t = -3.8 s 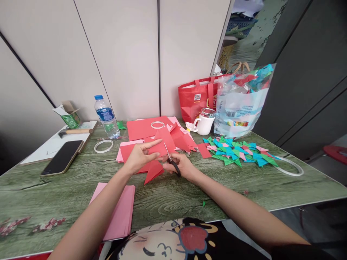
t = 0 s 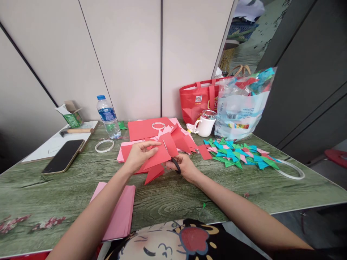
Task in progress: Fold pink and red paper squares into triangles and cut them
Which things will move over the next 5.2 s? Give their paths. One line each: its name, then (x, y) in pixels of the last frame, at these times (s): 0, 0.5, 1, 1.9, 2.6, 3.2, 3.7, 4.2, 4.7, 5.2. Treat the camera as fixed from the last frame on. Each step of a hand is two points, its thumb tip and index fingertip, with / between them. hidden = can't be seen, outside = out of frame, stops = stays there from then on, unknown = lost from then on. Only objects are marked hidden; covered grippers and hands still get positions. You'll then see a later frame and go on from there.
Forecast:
black-handled scissors: (172, 159) (172, 159) (171, 159) (171, 159) (170, 157) (203, 139) (191, 143) (177, 151) (184, 150) (181, 153)
folded red paper triangle: (157, 157) (157, 158) (157, 159) (158, 160) (158, 162) (150, 160) (152, 157) (146, 170) (143, 171) (143, 171)
red paper offcut strip: hidden hidden (169, 145) (171, 148) (173, 150) (191, 152) (207, 154) stops
red paper sheet with folded corners: hidden hidden hidden hidden hidden (165, 152) (165, 152) (165, 152) (166, 142) (159, 135)
left hand: (159, 149)/(161, 143) (160, 149)/(162, 143) (158, 146)/(161, 144) (160, 149)/(162, 147) (161, 151)/(163, 149) (147, 151)/(151, 149) (151, 150)/(156, 147) (162, 164)/(164, 161) (152, 142)/(140, 132) (159, 146)/(159, 142)
right hand: (165, 167)/(164, 161) (165, 166)/(164, 160) (165, 167)/(166, 161) (165, 167)/(167, 158) (166, 162)/(170, 158) (202, 132)/(200, 134) (189, 147)/(189, 144) (176, 156)/(175, 150) (180, 149)/(180, 146) (172, 155)/(177, 148)

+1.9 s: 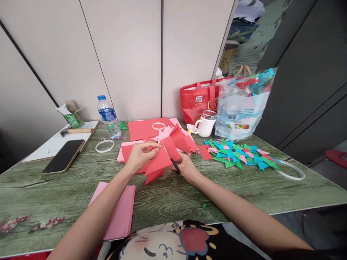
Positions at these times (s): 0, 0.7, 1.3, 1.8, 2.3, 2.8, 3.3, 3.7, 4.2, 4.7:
black-handled scissors: (171, 159) (171, 157) (203, 140) (192, 143) (177, 151) (184, 151) (181, 153) (181, 153) (174, 155) (171, 159)
folded red paper triangle: (158, 160) (158, 162) (151, 160) (152, 157) (146, 171) stops
red paper offcut strip: (171, 148) (174, 150) (191, 153) (207, 155) stops
red paper sheet with folded corners: hidden hidden (165, 152) (165, 152) (165, 152) (166, 142) (159, 135) (166, 144) (161, 133) (162, 131)
left hand: (160, 150)/(163, 147) (161, 151)/(163, 149) (148, 151)/(151, 149) (151, 150)/(156, 147) (162, 164)/(164, 161) (152, 143)/(141, 132) (159, 147)/(159, 142) (163, 151)/(161, 152) (158, 143)/(163, 150) (158, 145)/(161, 152)
right hand: (165, 167)/(167, 158) (166, 162)/(170, 158) (202, 133)/(200, 134) (189, 147)/(190, 145) (176, 156)/(175, 151) (180, 149)/(180, 146) (172, 155)/(177, 148) (171, 156)/(176, 151) (166, 165)/(167, 153) (166, 171)/(163, 162)

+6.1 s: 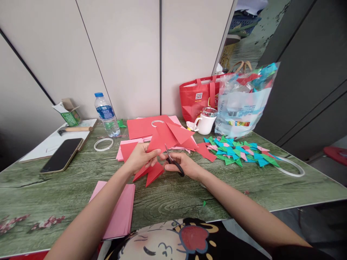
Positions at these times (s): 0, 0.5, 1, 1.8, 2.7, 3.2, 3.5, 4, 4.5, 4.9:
red paper sheet with folded corners: (167, 136) (167, 136) (167, 137) (167, 136) (169, 139) (170, 139) (170, 139) (174, 141) stops
left hand: (162, 151)/(162, 158) (161, 151)/(161, 159) (161, 151)/(163, 158) (157, 141)/(163, 151) (162, 147)/(166, 158) (161, 147)/(165, 159) (162, 147)/(167, 158) (165, 151)/(168, 163) (164, 148)/(165, 157) (164, 148)/(165, 158)
right hand: (166, 169)/(161, 161) (165, 170)/(161, 162) (165, 170)/(163, 164) (165, 168)/(164, 165) (165, 172)/(164, 163) (164, 171)/(163, 164) (164, 170)/(166, 165) (165, 174)/(170, 165) (165, 172)/(165, 165) (164, 171)/(166, 166)

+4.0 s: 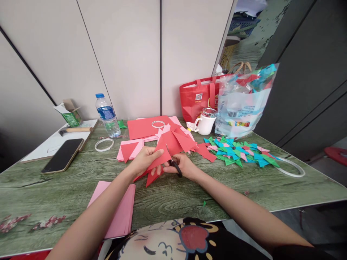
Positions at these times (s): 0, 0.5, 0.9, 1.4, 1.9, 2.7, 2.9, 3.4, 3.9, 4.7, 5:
left hand: (165, 151)/(168, 163) (165, 149)/(166, 158) (164, 148)/(165, 158) (164, 148)/(165, 158) (162, 146)/(165, 158) (160, 145)/(160, 151) (160, 145)/(158, 154) (161, 147)/(157, 156) stops
right hand: (165, 174)/(170, 166) (165, 172)/(165, 165) (164, 171)/(166, 166) (164, 170)/(168, 167) (164, 170)/(168, 166) (167, 170)/(163, 158) (167, 167)/(162, 158) (168, 168)/(161, 154) (166, 167)/(162, 159) (166, 165)/(165, 165) (166, 166)/(164, 161)

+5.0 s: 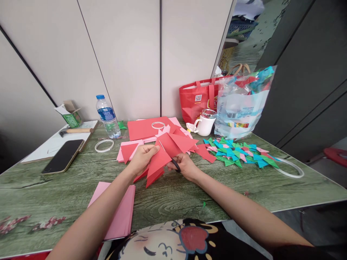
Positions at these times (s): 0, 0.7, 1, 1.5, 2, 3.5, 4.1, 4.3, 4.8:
black-handled scissors: (172, 160) (172, 160) (173, 161) (173, 160) (172, 160) (170, 156) (188, 142) (199, 144) (185, 146)
red paper sheet with folded corners: (175, 144) (174, 144) (175, 145) (175, 145) (176, 146) (185, 150) (179, 144) (176, 142) (157, 140)
folded red paper triangle: hidden hidden hidden hidden hidden (151, 166) (155, 171) stops
left hand: (162, 149)/(158, 156) (159, 147)/(155, 157) (159, 148)/(155, 158) (159, 148)/(154, 158) (159, 148)/(154, 157) (156, 152)/(151, 158) (162, 152)/(161, 158) (158, 144)/(166, 157) (155, 144)/(153, 134)
right hand: (166, 166)/(164, 162) (165, 168)/(162, 162) (165, 169)/(161, 156) (166, 168)/(162, 157) (166, 168)/(168, 162) (167, 161)/(168, 152) (186, 146)/(186, 140) (186, 144)/(192, 140) (177, 149)/(181, 142)

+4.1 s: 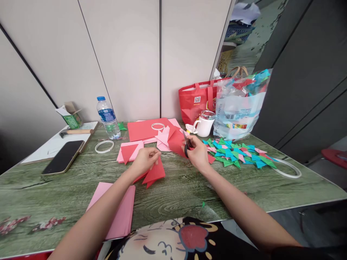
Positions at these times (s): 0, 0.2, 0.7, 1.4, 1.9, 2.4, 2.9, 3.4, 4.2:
black-handled scissors: (187, 143) (198, 144) (184, 147) (183, 148) (170, 161) stops
red paper sheet with folded corners: (178, 145) (176, 143) (157, 141) (160, 151) (143, 134) (151, 139) stops
left hand: (162, 153)/(161, 159) (158, 144)/(166, 158) (155, 145)/(153, 135) (167, 158)/(163, 163) (155, 144)/(154, 144) (163, 150)/(161, 150) stops
right hand: (185, 146)/(185, 141) (186, 145)/(192, 141) (176, 150)/(180, 143) (174, 152)/(177, 146) (165, 171)/(163, 163) (165, 172)/(162, 165) stops

